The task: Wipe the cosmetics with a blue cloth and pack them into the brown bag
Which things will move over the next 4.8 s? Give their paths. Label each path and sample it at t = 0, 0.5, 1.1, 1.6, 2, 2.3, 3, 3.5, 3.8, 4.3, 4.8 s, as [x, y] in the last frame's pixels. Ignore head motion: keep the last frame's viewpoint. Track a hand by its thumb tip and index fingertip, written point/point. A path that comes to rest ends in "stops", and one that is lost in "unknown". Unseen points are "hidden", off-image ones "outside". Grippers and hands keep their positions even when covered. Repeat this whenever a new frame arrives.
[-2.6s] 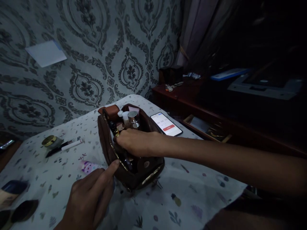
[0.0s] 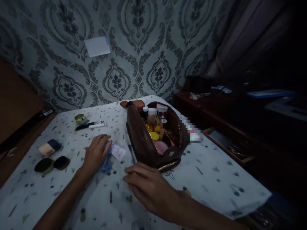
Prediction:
blue cloth: [106, 164] [104, 166] [100, 167] [99, 163] [96, 150] [95, 154] [93, 158] [92, 161] [94, 169] [104, 161] [101, 160]
white cosmetic tube: [97, 126] [97, 126] [97, 126] [97, 126] [100, 125] [103, 138] [100, 139] [100, 139] [109, 149] [113, 155] [109, 156]
pink cream tube: [118, 151] [111, 152] [108, 153] [108, 153] [105, 153] [106, 153] [106, 152] [114, 140] [114, 143] stops
left hand: [110, 143]/[111, 138] [108, 147]/[108, 148] [99, 144]/[101, 149] [97, 139]/[101, 136] [93, 131]/[99, 124] [96, 133]/[98, 131] [94, 142]/[95, 142] [94, 143]/[96, 143] [104, 152]/[107, 150] [102, 149]/[105, 146] [106, 161]/[104, 157]
right hand: [132, 185]/[122, 183] [112, 167]/[108, 152] [114, 162]/[106, 154] [114, 162]/[107, 154] [112, 164]/[106, 156] [112, 165]/[108, 157] [112, 165]/[106, 161] [113, 161]/[109, 150] [114, 156]/[112, 145] [111, 160]/[112, 160] [109, 157]/[113, 158]

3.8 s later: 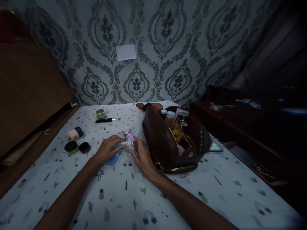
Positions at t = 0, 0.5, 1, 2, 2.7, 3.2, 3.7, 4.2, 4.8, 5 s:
blue cloth: [114, 158] [124, 152] [118, 152] [121, 154] [119, 152] [114, 152] [117, 150] [116, 147] [132, 146] [139, 151]
white cosmetic tube: [126, 143] [130, 150] [125, 149] [124, 143] [130, 150] [127, 149] [128, 150] [127, 150] [139, 153] [145, 155]
left hand: [124, 145]/[125, 143] [124, 141]/[125, 139] [123, 153]/[122, 149] [130, 146]/[128, 148] [128, 155]/[124, 154] [122, 136]/[118, 147] [123, 136]/[118, 144] [122, 132]/[117, 141] [138, 127]/[131, 137] [145, 130]/[137, 142]
right hand: [132, 150]/[130, 140] [129, 152]/[130, 153] [129, 149]/[131, 151] [128, 153]/[132, 156] [135, 149]/[133, 147] [132, 153]/[131, 151] [133, 153]/[135, 154] [134, 154]/[135, 155] [145, 169]/[142, 159] [147, 168]/[148, 161]

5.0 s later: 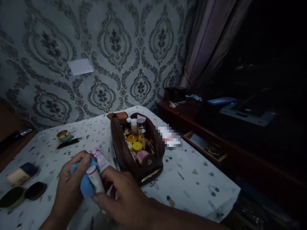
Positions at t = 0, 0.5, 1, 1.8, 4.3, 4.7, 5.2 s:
blue cloth: [84, 181] [112, 161] [115, 175] [113, 179] [79, 159] [75, 156] hidden
white cosmetic tube: [96, 181] [135, 139] [133, 126] [123, 131] hidden hidden hidden
left hand: [90, 154]/[87, 168] [115, 160]/[126, 152] [117, 162]/[127, 150] [116, 166]/[123, 154] [80, 151]/[82, 144] [80, 143]/[77, 139] [76, 148]/[73, 143]
right hand: [95, 200]/[95, 191] [133, 143]/[133, 122] [133, 127]/[130, 114] [129, 137]/[122, 130] [132, 167]/[129, 155] [101, 209]/[85, 215] [79, 196]/[70, 204]

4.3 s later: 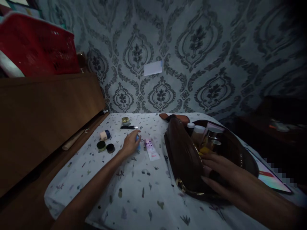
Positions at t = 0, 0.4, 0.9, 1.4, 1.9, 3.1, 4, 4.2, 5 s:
blue cloth: [138, 142] [131, 139] hidden hidden hidden hidden [134, 159] [133, 158] [138, 164]
black tube with silver cap: [129, 127] [129, 127] [131, 130] [132, 138] [127, 144] [128, 154] [138, 160] [139, 160] [139, 163]
left hand: [140, 136]/[142, 132] [137, 131]/[135, 127] [134, 133]/[132, 129] [134, 136]/[132, 132] [130, 146]/[135, 144] [148, 160]/[146, 161] [137, 151]/[135, 156] [136, 150]/[134, 156] [139, 153]/[138, 156]
right hand: [202, 175]/[194, 161] [173, 188]/[162, 183] [141, 168]/[135, 169] [143, 171]/[138, 171] [144, 170]/[140, 169] [142, 166]/[146, 166] [140, 162]/[144, 162] [141, 162]/[144, 162] [139, 164]/[141, 164]

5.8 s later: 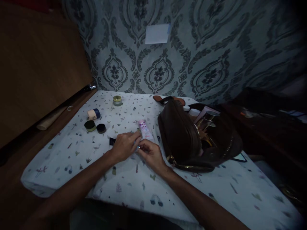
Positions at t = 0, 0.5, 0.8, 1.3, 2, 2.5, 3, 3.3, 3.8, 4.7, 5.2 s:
blue cloth: [130, 144] [125, 143] [120, 149] [130, 145] [131, 141] [130, 140] [125, 135] [129, 132] [129, 136] [125, 135] [125, 135]
black tube with silver cap: [114, 142] [131, 144] [127, 148] [134, 147] [136, 149] [142, 148] [141, 144] [139, 146] [144, 146] [140, 140] [140, 141]
left hand: [138, 136]/[138, 138] [130, 133]/[128, 139] [133, 139]/[134, 143] [138, 133]/[135, 134] [136, 129]/[133, 131] [136, 132]/[132, 133] [125, 120]/[127, 125] [121, 117]/[132, 123] [131, 130]/[134, 131] [129, 125]/[127, 132] [128, 125]/[128, 130]
right hand: [136, 149]/[137, 149] [137, 146]/[137, 144] [139, 143]/[140, 140] [134, 148]/[137, 139] [135, 150]/[134, 135] [140, 143]/[137, 139] [143, 140]/[137, 144] [140, 142]/[139, 147] [143, 141]/[138, 148] [145, 146]/[142, 141] [144, 138]/[142, 141]

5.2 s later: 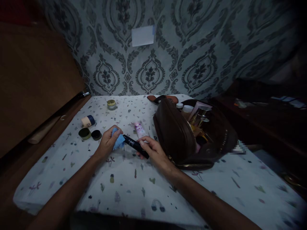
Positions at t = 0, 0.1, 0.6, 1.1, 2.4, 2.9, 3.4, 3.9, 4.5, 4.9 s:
blue cloth: [118, 141] [118, 141] [117, 140] [119, 138] [119, 144] [118, 145] [116, 143] [118, 139] [128, 143] [125, 146]
black tube with silver cap: [135, 145] [135, 147] [133, 145] [132, 146] [136, 142] [136, 143] [137, 141] [134, 138] [134, 139] [129, 143]
left hand: [121, 130]/[122, 135] [121, 129]/[122, 135] [119, 127]/[120, 133] [121, 128]/[124, 126] [124, 130]/[126, 132] [124, 129]/[123, 135] [122, 128]/[123, 130] [119, 124]/[119, 128] [129, 133]/[129, 136] [131, 137]/[128, 138]
right hand: [138, 141]/[137, 144] [138, 141]/[137, 146] [134, 153]/[134, 147] [132, 149]/[134, 156] [138, 147]/[137, 140] [138, 148]/[137, 141] [138, 146]/[137, 140] [138, 141]/[136, 143] [134, 147]/[135, 146] [135, 152]/[134, 150]

